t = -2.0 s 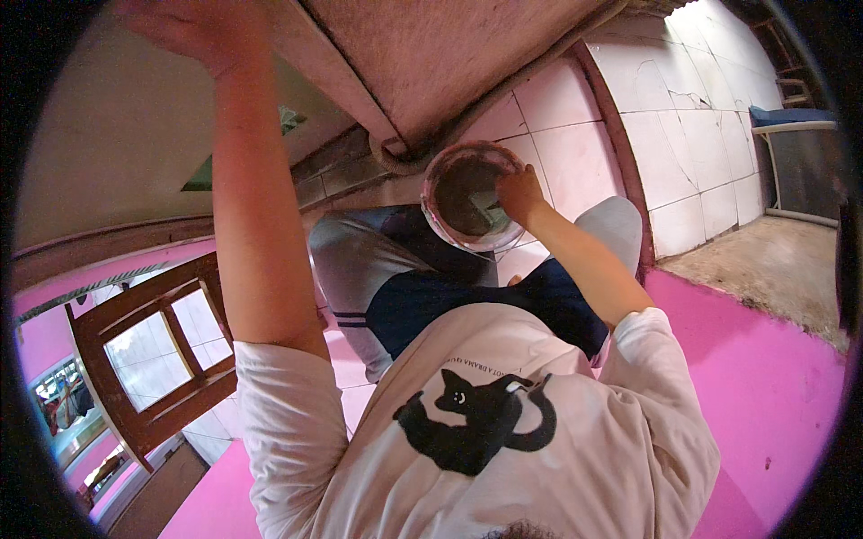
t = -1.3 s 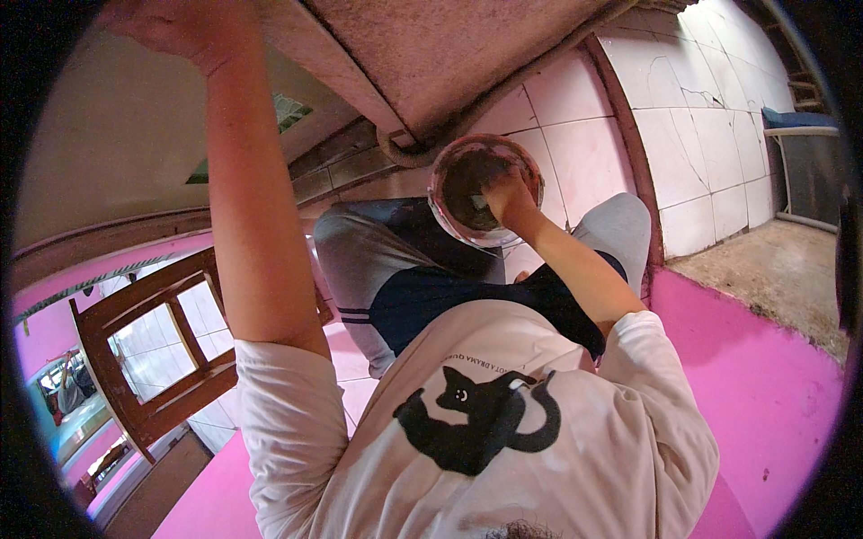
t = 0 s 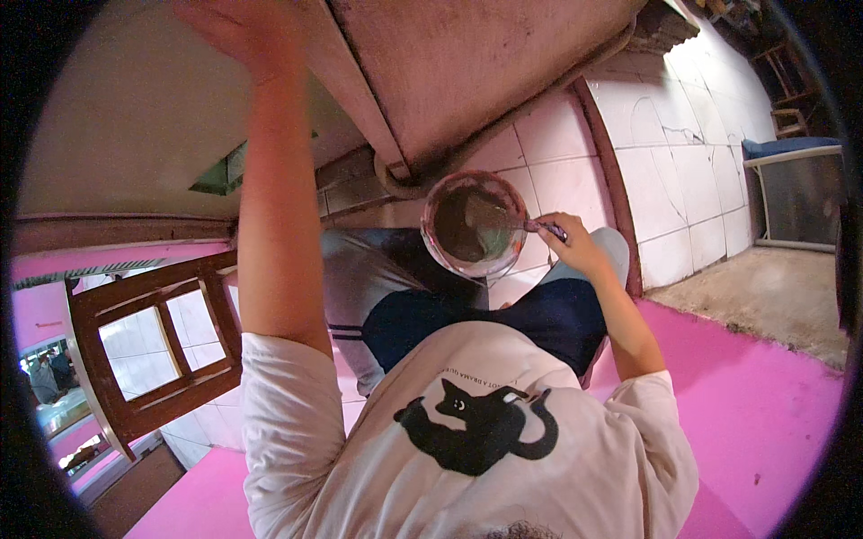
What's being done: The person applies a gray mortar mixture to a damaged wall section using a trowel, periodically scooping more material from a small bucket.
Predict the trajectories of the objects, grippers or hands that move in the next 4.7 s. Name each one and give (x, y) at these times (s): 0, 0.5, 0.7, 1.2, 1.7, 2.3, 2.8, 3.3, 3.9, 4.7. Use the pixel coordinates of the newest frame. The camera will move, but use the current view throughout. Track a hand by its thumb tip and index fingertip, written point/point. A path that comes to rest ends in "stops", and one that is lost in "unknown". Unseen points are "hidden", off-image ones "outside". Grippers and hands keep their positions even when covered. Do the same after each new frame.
metal trowel with purple handle: (519, 222) (534, 149) (524, 84) (503, 26) outside outside outside outside outside outside
right hand: (540, 235)/(537, 228) (565, 175)/(570, 158) (568, 121)/(576, 102) (560, 51)/(572, 36) outside outside unknown

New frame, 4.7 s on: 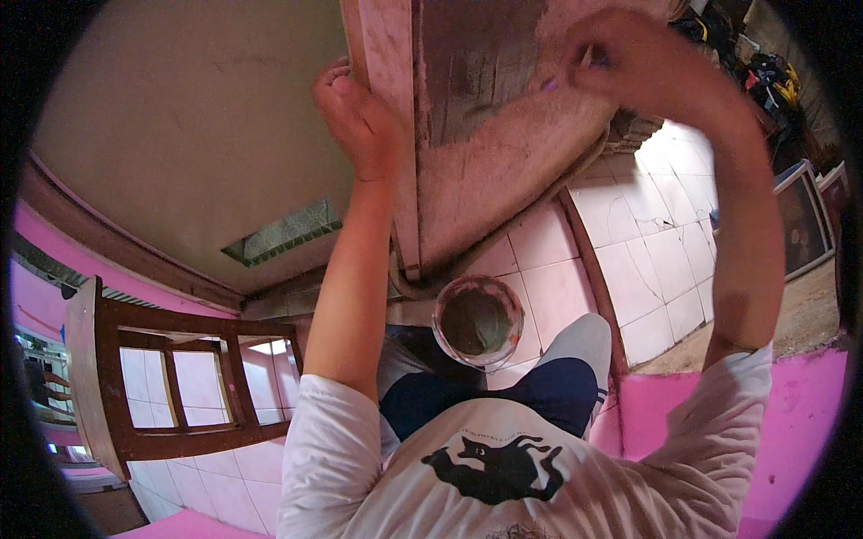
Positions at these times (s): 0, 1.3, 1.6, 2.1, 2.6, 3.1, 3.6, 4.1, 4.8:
metal trowel with purple handle: (542, 86) (585, 36) (519, 131) (576, 31) (490, 128) (531, 38) (511, 97) (560, 80) (527, 95)
right hand: (578, 77)/(576, 69) (631, 35)/(633, 35) (547, 122)/(553, 111) (627, 29)/(647, 44) (516, 116)/(526, 108) outside/(591, 6) (542, 79)/(543, 70) (597, 71)/(596, 66) (551, 82)/(554, 71)

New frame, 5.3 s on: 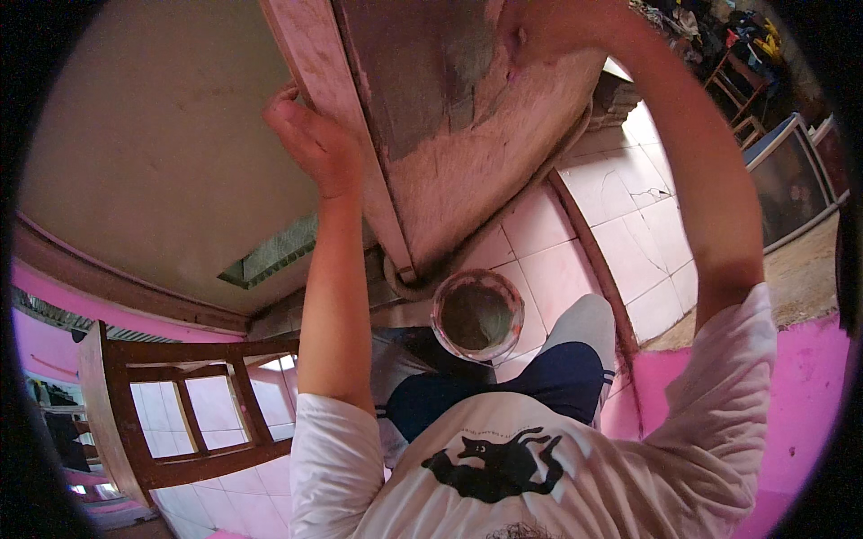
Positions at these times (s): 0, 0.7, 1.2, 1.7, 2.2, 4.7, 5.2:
metal trowel with purple handle: (504, 81) (519, 80) (488, 59) (481, 80) hidden (487, 325) (484, 319)
right hand: (526, 72)/(524, 52) (533, 59)/(544, 45) (511, 36)/(510, 23) (498, 60)/(511, 46) (566, 20)/(571, 3) (489, 308)/(487, 307) (490, 314)/(490, 308)

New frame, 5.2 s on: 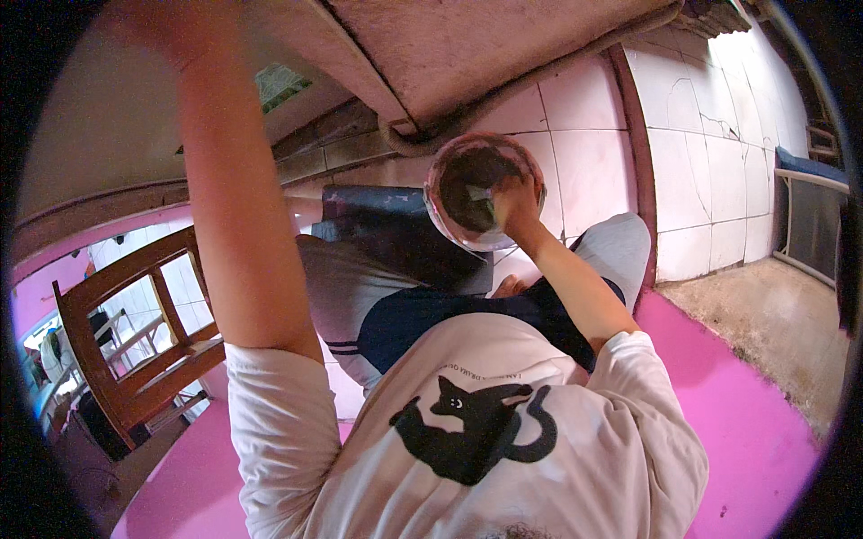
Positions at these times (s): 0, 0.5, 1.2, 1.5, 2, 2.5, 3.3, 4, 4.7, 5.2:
metal trowel with purple handle: (488, 194) (491, 200) (542, 168) (564, 71) outside outside outside outside hidden outside
right hand: (497, 190)/(498, 181) (518, 208)/(510, 190) (562, 204)/(564, 180) (605, 123)/(609, 102) outside unknown

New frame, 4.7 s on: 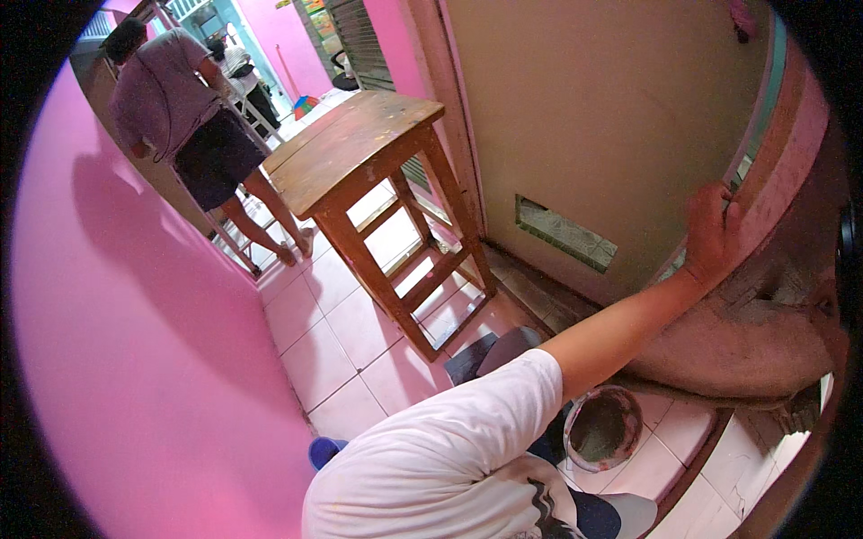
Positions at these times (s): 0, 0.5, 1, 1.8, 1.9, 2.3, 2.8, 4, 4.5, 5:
metal trowel with purple handle: (796, 307) (757, 359) (705, 403) (678, 422) (672, 421) (663, 423) (662, 427) (604, 439) (591, 428) (595, 432)
left hand: (733, 204)/(725, 193) (735, 206)/(728, 195) (734, 208)/(727, 195) (733, 207)/(727, 195) (734, 208)/(728, 196) (733, 209)/(728, 195) (732, 209)/(725, 194) (722, 176)/(720, 155) (712, 164)/(702, 131) (726, 175)/(720, 145)
right hand: (816, 310)/(818, 300) (778, 374)/(783, 366) (720, 433)/(721, 427) (687, 435)/(688, 433) (681, 434)/(682, 432) (671, 435)/(673, 432) (669, 441)/(674, 438) (608, 448)/(611, 445) (595, 429)/(596, 429) (601, 433)/(610, 421)

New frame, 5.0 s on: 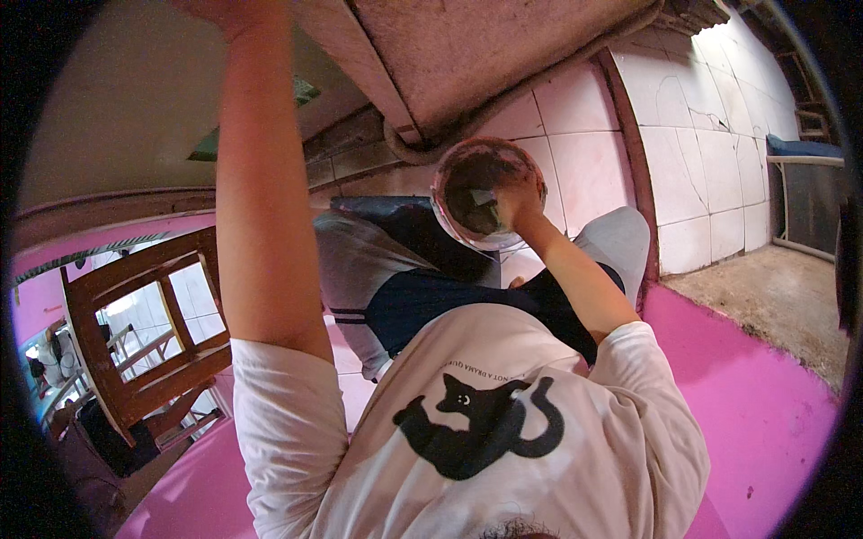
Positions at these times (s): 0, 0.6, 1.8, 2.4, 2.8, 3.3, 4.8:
metal trowel with purple handle: (492, 198) (515, 202) outside outside outside outside outside
right hand: (498, 193)/(493, 175) (534, 209)/(530, 204) (551, 12)/outside unknown

